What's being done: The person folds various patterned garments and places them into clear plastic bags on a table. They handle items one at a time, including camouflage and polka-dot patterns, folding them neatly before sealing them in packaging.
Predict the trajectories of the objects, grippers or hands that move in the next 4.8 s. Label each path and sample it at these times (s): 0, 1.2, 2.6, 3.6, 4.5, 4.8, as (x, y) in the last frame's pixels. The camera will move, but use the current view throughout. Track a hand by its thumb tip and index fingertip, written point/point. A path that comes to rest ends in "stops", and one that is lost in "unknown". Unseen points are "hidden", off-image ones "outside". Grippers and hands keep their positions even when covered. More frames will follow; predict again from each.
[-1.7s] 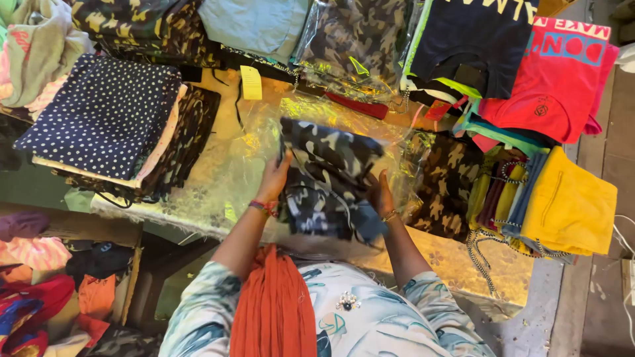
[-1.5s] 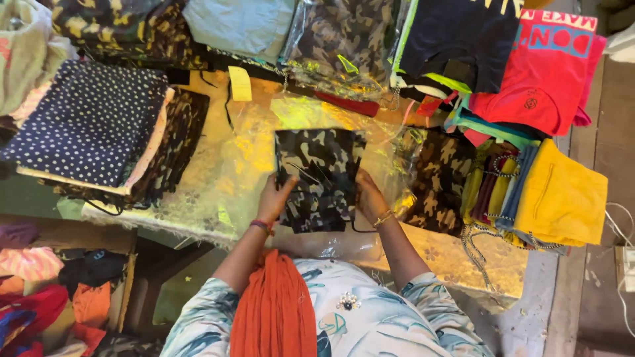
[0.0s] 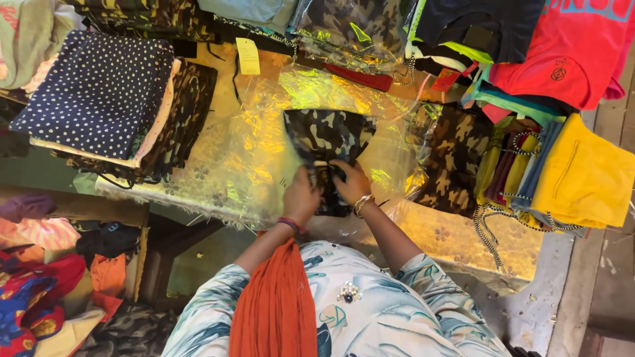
blue-grey camouflage shorts: (327, 157) (380, 167) (337, 193) (373, 184) (366, 197) (350, 202)
clear plastic bag: (313, 144) (293, 129) (280, 138) (296, 126) (312, 138) (322, 135)
left hand: (319, 184)/(307, 174) (328, 160)/(318, 132) (300, 171)/(300, 154) (333, 152)/(326, 147) (317, 177)/(321, 158) (309, 168)/(315, 161)
right hand: (332, 174)/(338, 157) (372, 174)/(377, 169) (354, 219)/(349, 204) (370, 199)/(376, 189) (381, 221)/(376, 208) (370, 229)/(363, 216)

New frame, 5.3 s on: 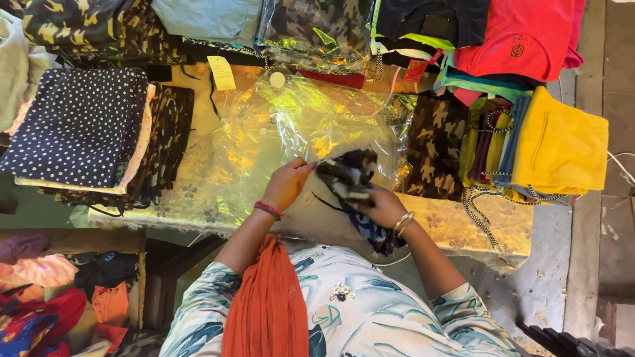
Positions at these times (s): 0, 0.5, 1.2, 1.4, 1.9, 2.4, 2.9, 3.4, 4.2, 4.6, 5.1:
blue-grey camouflage shorts: (357, 193) (340, 199) (332, 177) (338, 180) (336, 159) (300, 142) (319, 150) (314, 151) (303, 139) (305, 145) (304, 145)
left hand: (307, 173)/(316, 165) (315, 180)/(327, 174) (325, 170)/(330, 163) (331, 179)/(341, 167) (343, 192)/(356, 182) (330, 197)/(339, 185) (266, 158)/(245, 147) (279, 161)/(255, 152) (292, 162)/(273, 145) (293, 163)/(270, 149) (295, 162)/(278, 150)
right hand: (355, 209)/(354, 198) (366, 211)/(348, 208) (346, 200)/(341, 190) (342, 181)/(341, 173) (337, 183)/(337, 175) (322, 176)/(322, 147) (311, 173)/(309, 156) (286, 160)/(297, 122) (305, 185)/(298, 163) (314, 188)/(307, 177) (298, 142)/(302, 118)

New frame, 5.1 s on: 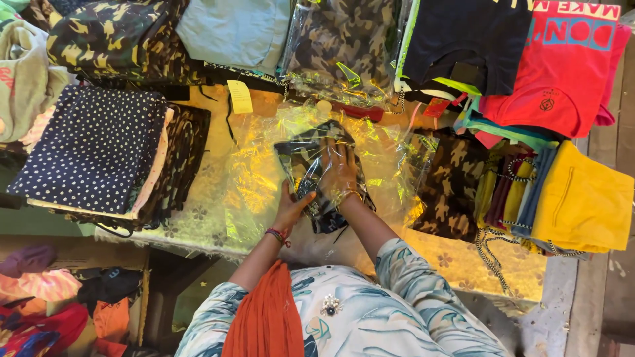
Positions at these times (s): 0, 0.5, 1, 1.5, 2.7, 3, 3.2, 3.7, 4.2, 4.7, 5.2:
blue-grey camouflage shorts: (322, 174) (322, 173) (322, 172) (322, 172) (341, 150) (329, 174) (320, 196) (330, 190) (328, 192) (341, 164) (338, 163)
clear plastic bag: (322, 174) (322, 173) (322, 172) (322, 172) (340, 170) (331, 175) (331, 168) (333, 182) (331, 187) (341, 169) (338, 168)
left hand: (313, 192)/(295, 177) (315, 195)/(293, 176) (314, 196)/(296, 177) (314, 198)/(300, 180) (285, 163)/(290, 147) (278, 147)/(293, 133) (299, 100)/(300, 83) (308, 173)/(290, 149) (335, 191)/(319, 152) (298, 188)/(309, 171) (301, 219)/(313, 204)
right hand: (316, 170)/(322, 146) (309, 164)/(334, 128) (304, 172)/(318, 133) (311, 196)/(310, 161) (402, 162)/(386, 147) (394, 155)/(371, 143) (398, 153)/(379, 146) (364, 185)/(373, 178) (359, 184)/(367, 171) (376, 196)/(372, 187) (373, 227)/(365, 217)

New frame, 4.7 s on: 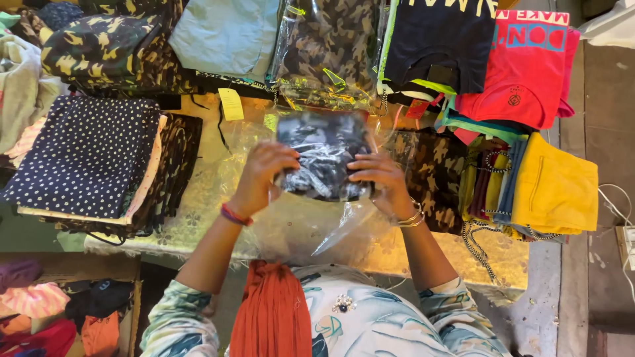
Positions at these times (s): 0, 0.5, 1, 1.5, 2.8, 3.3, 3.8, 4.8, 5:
blue-grey camouflage shorts: (323, 156) (323, 161) (327, 161) (317, 161) (314, 177) (341, 30) (340, 40) stops
clear plastic bag: (323, 161) (323, 166) (327, 165) (317, 166) (314, 174) (341, 30) (340, 42) stops
left hand: (284, 181)/(293, 163) (289, 218)/(300, 202) (290, 193)/(290, 201) (273, 190)/(269, 178) (306, 152)/(294, 125) outside outside (184, 196)/(163, 183) (161, 187)/(135, 177)
right hand: (357, 185)/(353, 175) (358, 221)/(350, 212) (364, 210)/(358, 203) (348, 211)/(342, 196) (371, 160)/(363, 164) (366, 170)/(364, 171) (366, 169)/(364, 169) (333, 221)/(341, 188) (334, 221)/(341, 188)

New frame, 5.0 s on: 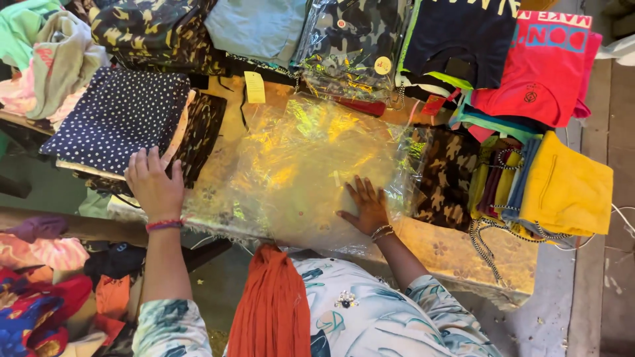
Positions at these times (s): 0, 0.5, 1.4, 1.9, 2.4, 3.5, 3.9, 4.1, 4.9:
green camouflage shorts: (149, 27) (149, 27) (151, 30) (173, 38) (338, 176) (345, 179) (396, 185) (395, 186) (384, 188)
clear plastic bag: (319, 171) (319, 171) (319, 171) (319, 171) (319, 171) (319, 171) (312, 173) (290, 168) (303, 166)
left hand: (178, 162)/(156, 149) (179, 96)/(161, 81) (177, 36)/(164, 22) (149, 12)/outside (286, 147)/(299, 139) (300, 192)/(294, 168) (264, 162)/(271, 157) (252, 137)/(261, 118) (311, 159)/(322, 152)
right hand: (338, 214)/(348, 182) (340, 215)/(350, 185) (341, 215)/(352, 186) (339, 204)/(345, 182) (353, 201)/(337, 182) (354, 183)/(354, 174) (402, 186)/(390, 173) (402, 189)/(391, 177) (394, 189)/(383, 183)

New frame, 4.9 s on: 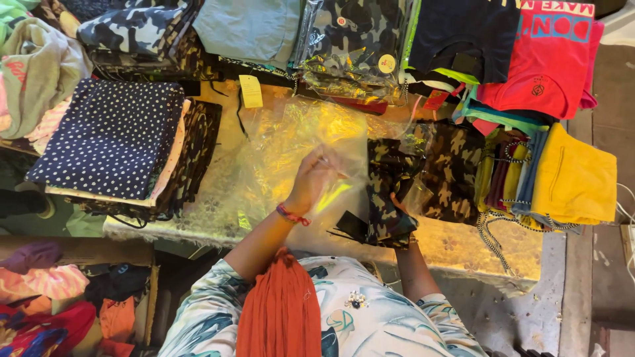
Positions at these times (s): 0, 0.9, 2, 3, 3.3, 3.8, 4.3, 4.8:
green camouflage shorts: (392, 190) (349, 189) (369, 193) (335, 241) (357, 218) (349, 233) (347, 207) (340, 202)
clear plastic bag: (313, 174) (303, 185) (276, 177) (313, 156) (299, 162) (306, 160) (321, 171) (330, 175)
left hand: (327, 169)/(336, 161) (238, 201)/(238, 200) (220, 193)/(214, 173) (323, 195)/(319, 173) (304, 185)/(303, 180) (318, 181)/(316, 179) (359, 209)/(357, 206) (361, 230)/(361, 221)
right hand: (402, 192)/(391, 186) (350, 204)/(349, 190) (372, 211)/(373, 193) (352, 238)/(339, 220) (372, 218)/(361, 202) (365, 235)/(342, 219) (355, 214)/(354, 206) (347, 214)/(344, 202)

